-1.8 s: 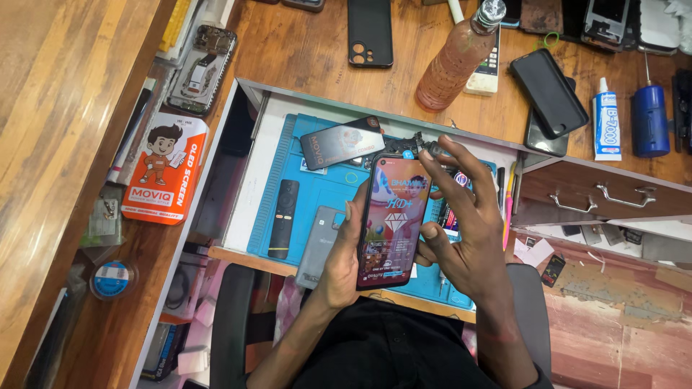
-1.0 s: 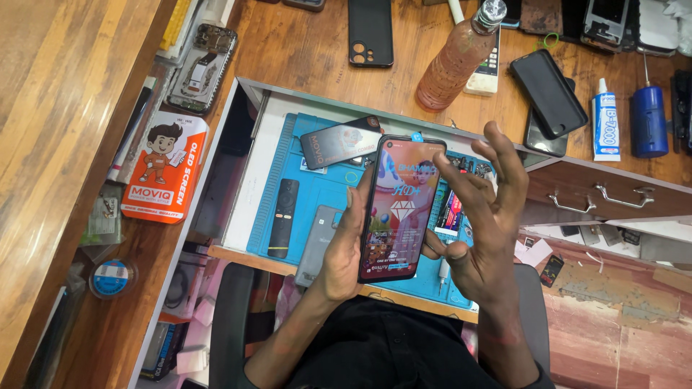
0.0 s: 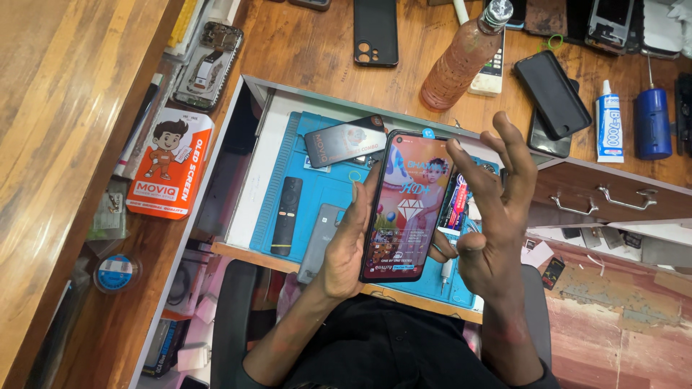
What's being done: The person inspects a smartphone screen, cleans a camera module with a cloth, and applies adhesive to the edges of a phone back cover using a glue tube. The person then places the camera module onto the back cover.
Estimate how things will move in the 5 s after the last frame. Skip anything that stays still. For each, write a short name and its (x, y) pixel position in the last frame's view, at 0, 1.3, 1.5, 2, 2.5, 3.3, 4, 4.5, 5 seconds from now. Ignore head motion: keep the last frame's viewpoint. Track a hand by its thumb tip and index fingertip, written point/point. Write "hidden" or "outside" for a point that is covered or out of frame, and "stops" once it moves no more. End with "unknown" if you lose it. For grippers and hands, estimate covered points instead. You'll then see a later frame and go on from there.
left hand: (348, 187)/(404, 157) (347, 184)/(417, 154) (347, 186)/(414, 158) (349, 196)/(411, 158) (339, 187)/(392, 149) (343, 182)/(393, 147) (345, 192)/(407, 152) (355, 200)/(399, 153) (364, 198)/(401, 151)
right hand: (474, 243)/(450, 149) (517, 288)/(449, 187) (528, 305)/(444, 218) (522, 319)/(430, 239) (508, 309)/(430, 220) (534, 346)/(431, 250) (526, 315)/(446, 222) (515, 334)/(432, 247) (508, 329)/(428, 249)

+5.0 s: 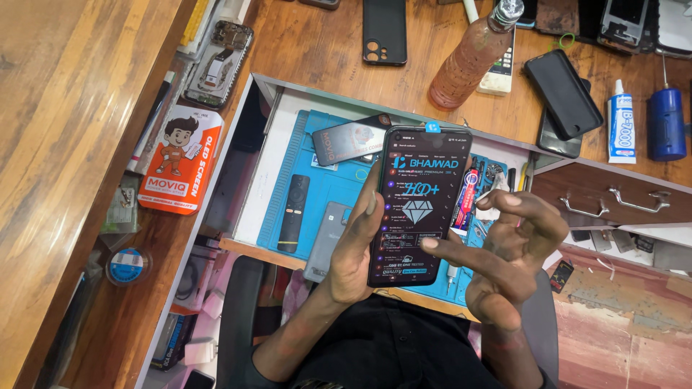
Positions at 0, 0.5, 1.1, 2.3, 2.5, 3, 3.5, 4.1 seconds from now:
right hand: (517, 327)/(435, 246) (513, 329)/(427, 247) (500, 334)/(422, 250) (512, 357)/(421, 256) (511, 355)/(424, 257) (518, 347)/(428, 252) (519, 348)/(432, 252) (514, 351)/(430, 253)

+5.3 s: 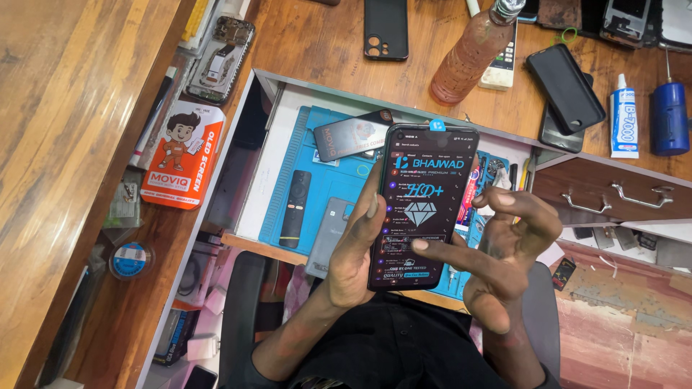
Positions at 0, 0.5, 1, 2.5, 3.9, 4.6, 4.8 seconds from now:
black smartphone with printed screen film and open back: (422, 209) (420, 208) (420, 208) (421, 211) (416, 207) (408, 198) (403, 195)
left hand: (375, 198)/(411, 149) (374, 198)/(410, 147) (371, 196)/(412, 148) (375, 203)/(408, 152) (376, 195)/(416, 147) (367, 186)/(406, 145) (363, 185)/(401, 143)
right hand: (518, 335)/(426, 247) (519, 335)/(426, 247) (522, 345)/(425, 251) (528, 333)/(431, 244) (478, 380)/(437, 298) (528, 359)/(431, 265) (533, 359)/(430, 270)

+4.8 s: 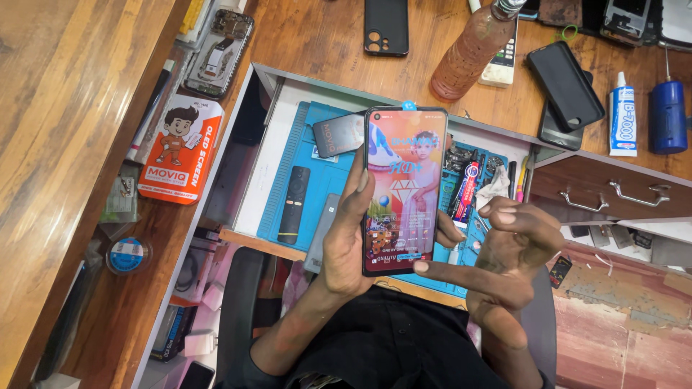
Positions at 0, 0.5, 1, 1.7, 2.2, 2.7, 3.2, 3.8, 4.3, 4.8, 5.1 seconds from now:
black smartphone with printed screen film and open back: (404, 191) (414, 195) (420, 201) (409, 183) (407, 179) (423, 192) (429, 202) (429, 201) (423, 200) (419, 196) (419, 197)
left hand: (365, 181)/(403, 139) (375, 184)/(411, 129) (381, 191)/(422, 141) (364, 167)/(407, 132) (364, 165)/(408, 135) (379, 181)/(422, 140) (390, 192)/(428, 148) (386, 190)/(423, 149) (381, 185)/(414, 143) (372, 183)/(413, 142) (374, 187)/(409, 147)
right hand: (533, 357)/(431, 267) (522, 287)/(460, 186) (532, 270)/(454, 182) (508, 287)/(451, 200) (502, 340)/(431, 256) (547, 301)/(468, 213) (534, 260)/(499, 164) (519, 260)/(494, 157) (517, 268)/(476, 166) (531, 278)/(459, 192) (527, 288)/(450, 206)

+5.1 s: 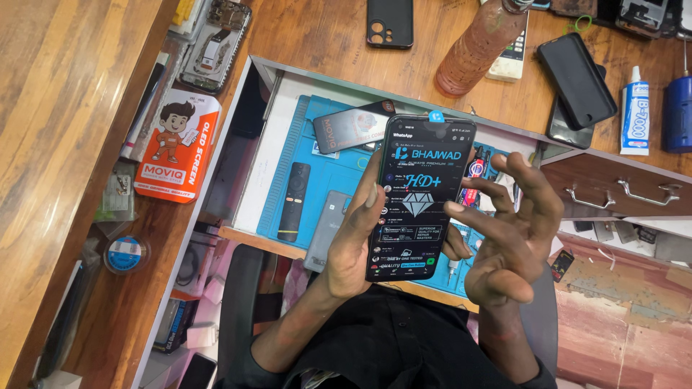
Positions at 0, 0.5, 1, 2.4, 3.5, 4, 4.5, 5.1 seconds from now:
black smartphone with printed screen film and open back: (419, 199) (418, 198) (415, 196) (411, 186) (417, 194) (381, 205) (380, 198) (383, 197)
left hand: (374, 189)/(411, 146) (373, 188)/(409, 142) (374, 184)/(406, 136) (368, 177)/(410, 132) (428, 204)/(386, 135) (326, 166)/(378, 132) (320, 154)/(385, 122) (322, 151)/(395, 124)
right hand: (529, 296)/(452, 207) (546, 303)/(455, 211) (547, 322)/(443, 233) (487, 231)/(485, 170) (438, 205)/(412, 172) (412, 217)/(410, 184) (409, 251)/(413, 185) (430, 249)/(422, 183)

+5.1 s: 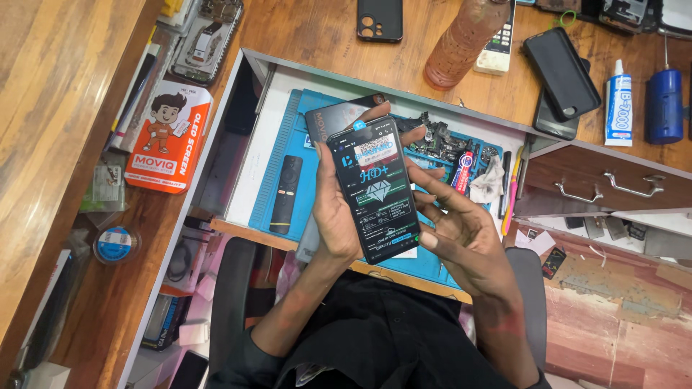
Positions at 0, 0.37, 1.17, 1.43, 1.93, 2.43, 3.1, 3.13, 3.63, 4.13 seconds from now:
black smartphone with printed screen film and open back: (375, 190) (394, 201) (407, 202) (399, 210) (399, 215) stops
gray phone back cover: (314, 227) (314, 227) (324, 222) (317, 213) (328, 199) stops
small square camera module: hidden hidden (360, 189) (360, 189) (357, 192) (368, 179) (393, 178) (393, 179) (353, 186) (351, 184)
left hand: (310, 143)/(383, 114) (344, 150)/(400, 127) (331, 224)/(308, 184) (318, 212)/(296, 174) (320, 208)/(312, 183) (372, 195)/(365, 161) (396, 173)/(405, 166) (397, 174)/(404, 168) (365, 184)/(363, 177) (366, 180)/(364, 172)
right hand: (421, 238)/(413, 174) (411, 223)/(405, 189) (384, 214)/(414, 182) (376, 211)/(408, 181) (362, 204)/(361, 181) (376, 201)/(376, 181) outside outside unknown

